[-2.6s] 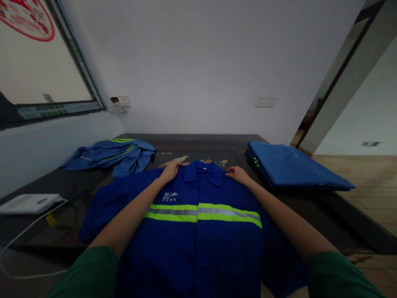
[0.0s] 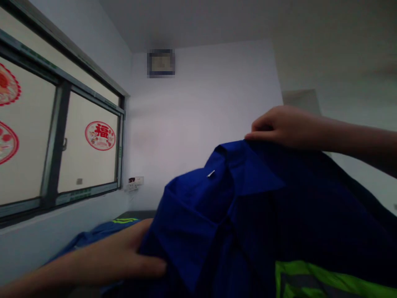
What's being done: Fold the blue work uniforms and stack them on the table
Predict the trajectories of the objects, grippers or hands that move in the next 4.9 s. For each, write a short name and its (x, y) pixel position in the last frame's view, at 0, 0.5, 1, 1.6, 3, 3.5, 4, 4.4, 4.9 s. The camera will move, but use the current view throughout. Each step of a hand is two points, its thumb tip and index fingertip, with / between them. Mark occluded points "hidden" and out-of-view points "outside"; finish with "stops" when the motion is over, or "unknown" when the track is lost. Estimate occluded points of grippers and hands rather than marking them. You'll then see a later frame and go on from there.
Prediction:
dark blue work shirt with reflective stripe: (267, 261) outside outside outside outside outside outside outside outside
left hand: (165, 260)/(182, 223) (176, 181)/(175, 180) (139, 171)/(147, 172) (117, 187)/(116, 183) (145, 145)/(144, 152) (134, 137)/(137, 139) (154, 154)/(153, 162) (194, 215)/(193, 215) (205, 245)/(212, 245)
right hand: (241, 139)/(257, 144) (243, 143)/(262, 149) (234, 134)/(262, 144) (228, 138)/(254, 146) (251, 136)/(269, 140) (252, 141)/(256, 137) (267, 144)/(270, 150) (240, 209)/(242, 208) (227, 242)/(223, 242)

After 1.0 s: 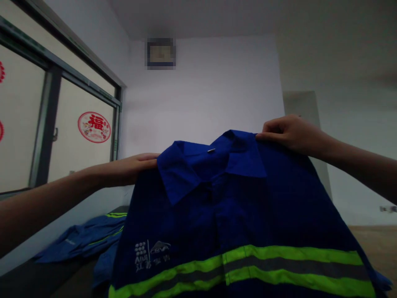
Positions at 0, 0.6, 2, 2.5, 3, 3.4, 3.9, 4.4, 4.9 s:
dark blue work shirt with reflective stripe: (230, 283) outside outside outside outside outside outside outside outside
left hand: (170, 163)/(173, 164) (155, 175)/(151, 172) (172, 141)/(167, 147) (166, 134)/(162, 136) (173, 150)/(170, 156) (198, 207)/(196, 207) (207, 233)/(213, 233) (212, 233)/(212, 233) (199, 223)/(200, 216)
right hand: (250, 136)/(270, 145) (244, 139)/(262, 146) (264, 138)/(275, 141) (259, 141)/(260, 138) (270, 144)/(272, 150) (239, 202)/(241, 201) (227, 231)/(223, 231) (225, 231)/(225, 230) (213, 244)/(212, 235)

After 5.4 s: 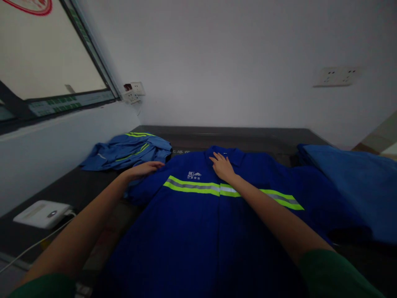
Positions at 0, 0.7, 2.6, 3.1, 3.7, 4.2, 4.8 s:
right hand: (214, 165)/(209, 158) (208, 166)/(209, 159) (209, 166)/(209, 160) (211, 145)/(213, 145) (214, 148)/(211, 146) (210, 148)/(208, 145) (204, 163)/(208, 156)

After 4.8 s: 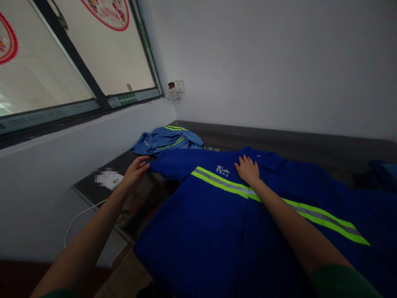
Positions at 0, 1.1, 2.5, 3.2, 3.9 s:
dark blue work shirt with reflective stripe: (244, 222) (241, 219) (239, 214) (239, 215) (248, 237)
left hand: (152, 166)/(150, 158) (250, 173)/(256, 169) (283, 166)/(278, 157) (302, 185)/(307, 179) (301, 224)/(311, 217)
right hand: (235, 163)/(240, 157) (321, 168)/(310, 162) outside outside outside

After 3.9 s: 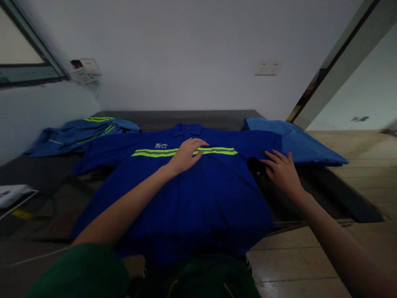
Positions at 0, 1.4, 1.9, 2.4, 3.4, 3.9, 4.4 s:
dark blue work shirt with reflective stripe: (181, 178) (184, 188) (183, 189) (183, 189) (182, 190) (180, 189) (187, 186)
left hand: (202, 152)/(207, 147) (101, 277)/(107, 273) unknown
right hand: (267, 166)/(260, 163) (280, 268)/(271, 271) (280, 288)/(273, 276) (267, 263)/(266, 268) (185, 276)/(187, 280) (177, 293)/(174, 294) (111, 241)/(114, 239)

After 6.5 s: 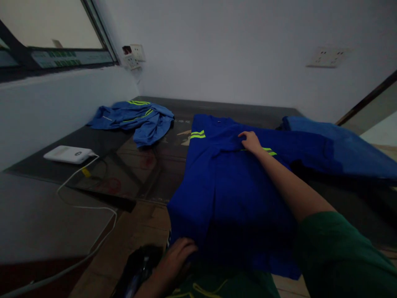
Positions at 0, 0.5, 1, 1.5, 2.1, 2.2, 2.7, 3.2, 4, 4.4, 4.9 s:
dark blue work shirt with reflective stripe: (230, 182) (229, 183) (228, 180) (229, 179) (233, 180) (234, 180) (230, 170) (229, 165) (229, 170) (230, 170) (225, 169)
left hand: (183, 258)/(197, 249) (186, 254)/(192, 253) (197, 254)/(210, 242) (193, 254)/(209, 246) (170, 202)/(173, 203) (188, 171)/(192, 168) (211, 148)/(208, 139) (196, 139)/(195, 137) (187, 137)/(186, 140) (194, 147)/(196, 140) (204, 159)/(207, 149)
right hand: (244, 138)/(238, 133) (216, 148)/(210, 146) (219, 146)/(212, 146) (219, 156)/(214, 156) (219, 193)/(211, 186) (218, 201)/(212, 185) (218, 180)/(215, 165) (211, 205)/(198, 204) (202, 247)/(198, 247) (196, 260)/(190, 256) (187, 268)/(196, 261)

